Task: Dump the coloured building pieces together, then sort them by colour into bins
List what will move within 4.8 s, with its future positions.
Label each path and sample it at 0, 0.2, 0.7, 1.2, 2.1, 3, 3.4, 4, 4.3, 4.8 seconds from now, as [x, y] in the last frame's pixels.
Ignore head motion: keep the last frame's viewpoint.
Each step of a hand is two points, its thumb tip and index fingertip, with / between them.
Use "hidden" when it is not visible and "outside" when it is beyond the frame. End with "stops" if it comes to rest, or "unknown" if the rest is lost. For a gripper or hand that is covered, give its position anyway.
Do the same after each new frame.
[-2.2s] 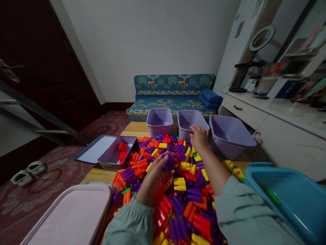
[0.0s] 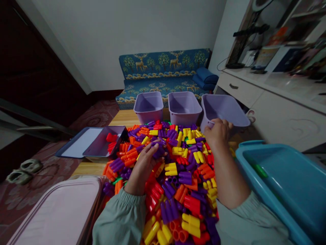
small lavender bin: [149, 108] [149, 108] [149, 108] [149, 108] [149, 108] [144, 103] [142, 103] [142, 102] [143, 103] [142, 106]
bunch of purple building pieces: [158, 149] [158, 150] [158, 148] [166, 146] [169, 147] [167, 141] [161, 108] [151, 117] [148, 118] hidden
left hand: [160, 144]/[160, 141] [158, 143]/[160, 141] [164, 147]/[162, 142] [166, 146]/[167, 138] [148, 124]/[153, 119] [148, 129]/[153, 124] [148, 130]/[153, 125] [149, 130]/[153, 125] [153, 131]/[155, 124] [153, 125]/[153, 118]
right hand: [208, 126]/[209, 123] [208, 124]/[210, 120] [179, 141]/[177, 136] [166, 151]/[164, 141] [168, 145]/[168, 144] [169, 138]/[170, 137] [164, 104]/[161, 106] [153, 113]/[153, 111] [157, 117]/[157, 116] [180, 131]/[180, 129]

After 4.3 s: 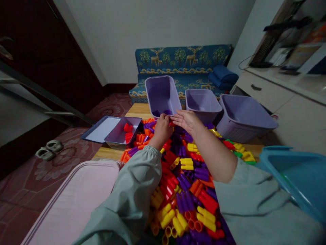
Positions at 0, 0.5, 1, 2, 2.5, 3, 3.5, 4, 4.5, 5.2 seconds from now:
small lavender bin: [163, 97] [161, 100] [162, 101] [164, 100] [165, 103] stops
bunch of purple building pieces: hidden hidden hidden hidden hidden hidden [177, 142] [181, 145] [179, 144] [163, 101]
left hand: [169, 126]/[171, 119] [169, 120]/[170, 113] [172, 121]/[175, 113] [166, 108]/[170, 108] [183, 152]/[185, 144] [184, 157]/[185, 144] [179, 137]/[179, 138] [181, 135]/[187, 143] [186, 140]/[185, 142] [152, 88]/[158, 88]
right hand: [176, 112]/[176, 111] [199, 127]/[199, 126] [198, 137]/[195, 136] [197, 140]/[194, 139] [198, 141]/[195, 140] [194, 146]/[190, 137] [193, 147]/[191, 140] [185, 147]/[183, 144] [185, 145]/[183, 138] [193, 139]/[192, 137]

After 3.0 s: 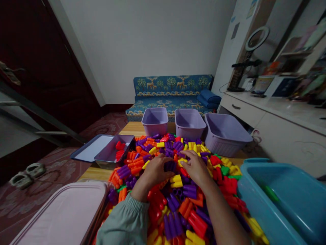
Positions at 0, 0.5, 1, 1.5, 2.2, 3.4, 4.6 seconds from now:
bunch of purple building pieces: hidden [166, 157] [168, 160] [167, 160] [153, 120] hidden hidden
bunch of yellow building pieces: hidden hidden hidden hidden hidden [175, 180] [175, 164]
left hand: [173, 174]/[174, 160] [167, 152]/[168, 153] [168, 150]/[174, 158] [173, 155]/[173, 158] [144, 109]/[149, 109] [165, 165]/[168, 156] [173, 168]/[176, 161]
right hand: [183, 161]/[179, 153] [182, 162]/[180, 156] [171, 162]/[170, 159] [172, 160]/[171, 153] [180, 154]/[180, 152] [190, 196]/[184, 181] [181, 167]/[177, 161]

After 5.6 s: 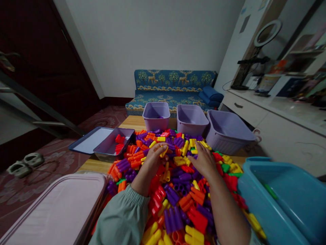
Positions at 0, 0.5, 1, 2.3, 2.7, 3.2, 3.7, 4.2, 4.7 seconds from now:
bunch of yellow building pieces: [164, 152] [163, 152] [167, 149] [176, 154] [172, 152] [180, 153] stops
left hand: [169, 147]/[167, 146] [166, 144]/[167, 145] [167, 153]/[167, 139] [176, 154]/[174, 150] [168, 144]/[166, 149] [165, 150]/[167, 146] [162, 161]/[167, 154] [170, 162]/[176, 155] [169, 157]/[168, 148]
right hand: [191, 154]/[194, 142] [191, 148]/[190, 138] [177, 155]/[179, 149] [174, 158]/[172, 151] [169, 155]/[170, 146] [184, 153]/[182, 145] [192, 155]/[192, 145] [190, 152]/[191, 144] [186, 155]/[182, 149]

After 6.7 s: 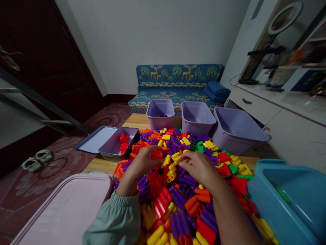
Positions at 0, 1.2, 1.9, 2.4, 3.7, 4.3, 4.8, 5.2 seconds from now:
orange building piece: [157, 154] [168, 150] hidden hidden hidden hidden hidden hidden
bunch of red building pieces: hidden hidden hidden [156, 177] [166, 157] [168, 159] [128, 142] [125, 147]
left hand: [160, 160]/[163, 150] [159, 175]/[172, 170] [165, 163]/[167, 166] [145, 140]/[144, 136] [168, 147]/[168, 149] [170, 152]/[171, 151] [124, 139]/[122, 140] [117, 139]/[113, 141]
right hand: [181, 164]/[180, 162] [179, 160]/[176, 157] [178, 160]/[174, 157] [167, 190]/[156, 177] [173, 154]/[172, 151] [174, 153]/[171, 153] stops

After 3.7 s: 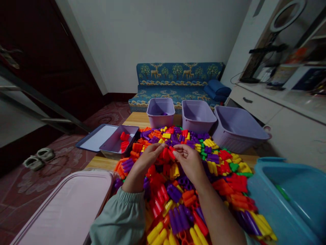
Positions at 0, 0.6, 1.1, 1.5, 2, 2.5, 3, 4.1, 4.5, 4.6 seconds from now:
bunch of red building pieces: [167, 154] [169, 156] [129, 139] [126, 144] stops
left hand: [169, 145]/[169, 147] [170, 150]/[171, 149] [124, 137]/[123, 138] [117, 137]/[114, 139] [167, 153]/[167, 142] [167, 162]/[182, 152] [167, 159]/[173, 154] [167, 155]/[171, 151] stops
right hand: [174, 151]/[173, 149] [174, 151]/[171, 150] [176, 149]/[173, 149] [176, 150]/[173, 149] [185, 152]/[182, 148] [192, 160]/[193, 147] [183, 161]/[181, 148] [201, 155]/[200, 146] [199, 155]/[199, 149] [199, 156]/[199, 150]

